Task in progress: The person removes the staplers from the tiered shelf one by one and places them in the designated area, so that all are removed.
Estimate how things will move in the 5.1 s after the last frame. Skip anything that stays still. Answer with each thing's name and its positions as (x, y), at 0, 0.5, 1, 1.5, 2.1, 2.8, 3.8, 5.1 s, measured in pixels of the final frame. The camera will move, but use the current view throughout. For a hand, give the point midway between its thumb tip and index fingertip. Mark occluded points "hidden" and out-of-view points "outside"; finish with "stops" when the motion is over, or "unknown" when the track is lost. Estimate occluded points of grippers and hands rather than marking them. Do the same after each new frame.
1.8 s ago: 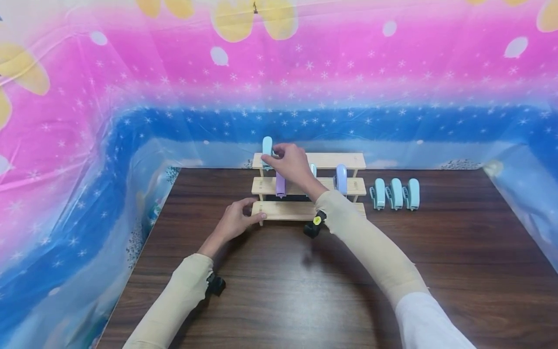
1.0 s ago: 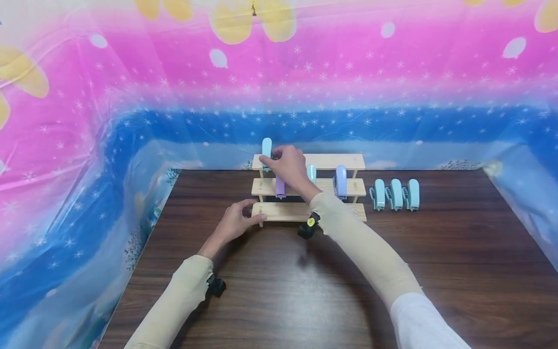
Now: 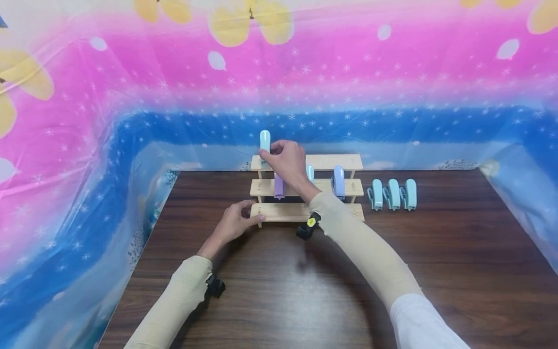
mint green stapler: (265, 145) (272, 139) (285, 138) (303, 139) (332, 143) (360, 144) (392, 155) (432, 170)
right hand: (259, 152) (266, 147) (279, 147) (297, 148) (324, 150) (350, 151) (382, 160) (422, 171)

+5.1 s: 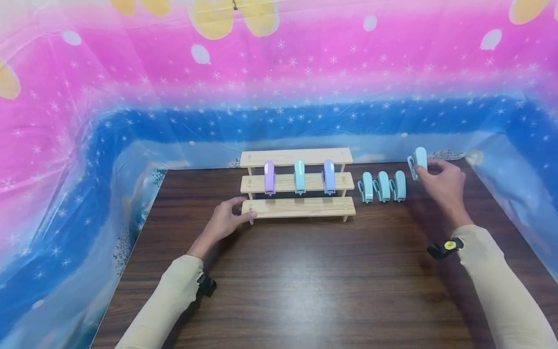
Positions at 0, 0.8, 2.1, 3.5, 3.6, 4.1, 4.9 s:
mint green stapler: (419, 162) (418, 180) (417, 185) stops
right hand: (410, 164) (409, 180) (408, 185) (389, 167) (382, 167) (356, 169) (330, 174)

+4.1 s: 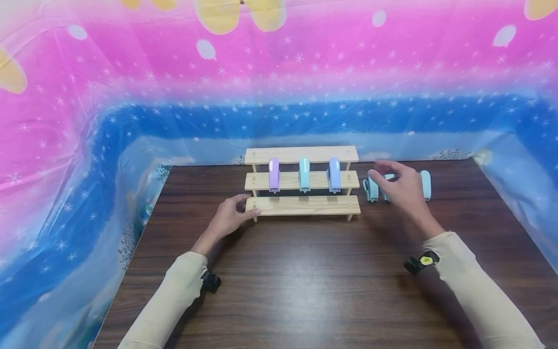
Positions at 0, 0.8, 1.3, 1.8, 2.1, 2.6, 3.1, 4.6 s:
periwinkle blue stapler: (334, 174) (334, 174) (334, 174) (334, 174) (334, 174) (334, 175) (340, 173) (381, 166)
right hand: (362, 167) (335, 173) (328, 176) (326, 177) (325, 177) (325, 178) (333, 176) (372, 170)

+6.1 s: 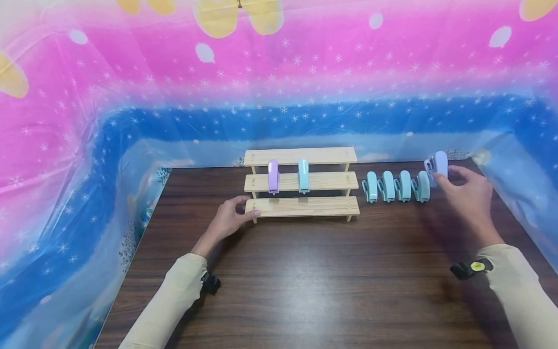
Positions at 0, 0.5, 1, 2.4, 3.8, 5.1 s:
periwinkle blue stapler: (439, 167) (452, 168) (451, 175) (441, 185) stops
right hand: (429, 170) (440, 171) (440, 176) (433, 185) (408, 163) (340, 166)

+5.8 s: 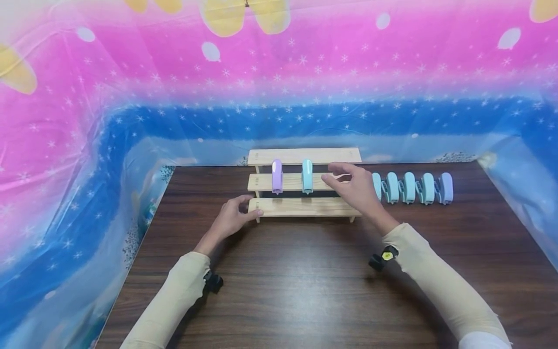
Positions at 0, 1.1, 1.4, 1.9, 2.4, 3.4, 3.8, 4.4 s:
mint green stapler: (307, 175) (307, 176) (307, 176) (307, 175) (312, 174) (345, 163) (360, 161) (383, 162)
right hand: (318, 171) (301, 176) (299, 175) (301, 176) (306, 176) (335, 165) (351, 163) (374, 162)

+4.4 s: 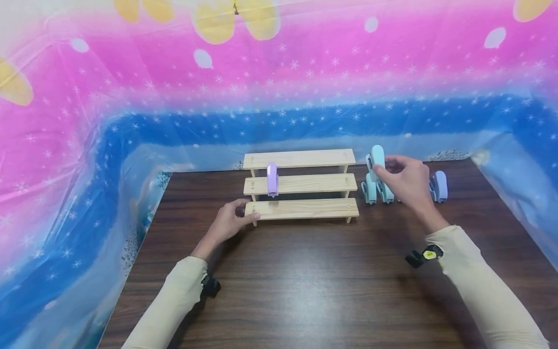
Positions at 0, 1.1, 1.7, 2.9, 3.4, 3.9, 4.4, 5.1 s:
mint green stapler: (377, 162) (425, 162) (448, 164) (463, 178) (460, 185) (458, 187) stops
right hand: (367, 163) (415, 163) (435, 165) (449, 178) (447, 183) (448, 185) (451, 184) (443, 162)

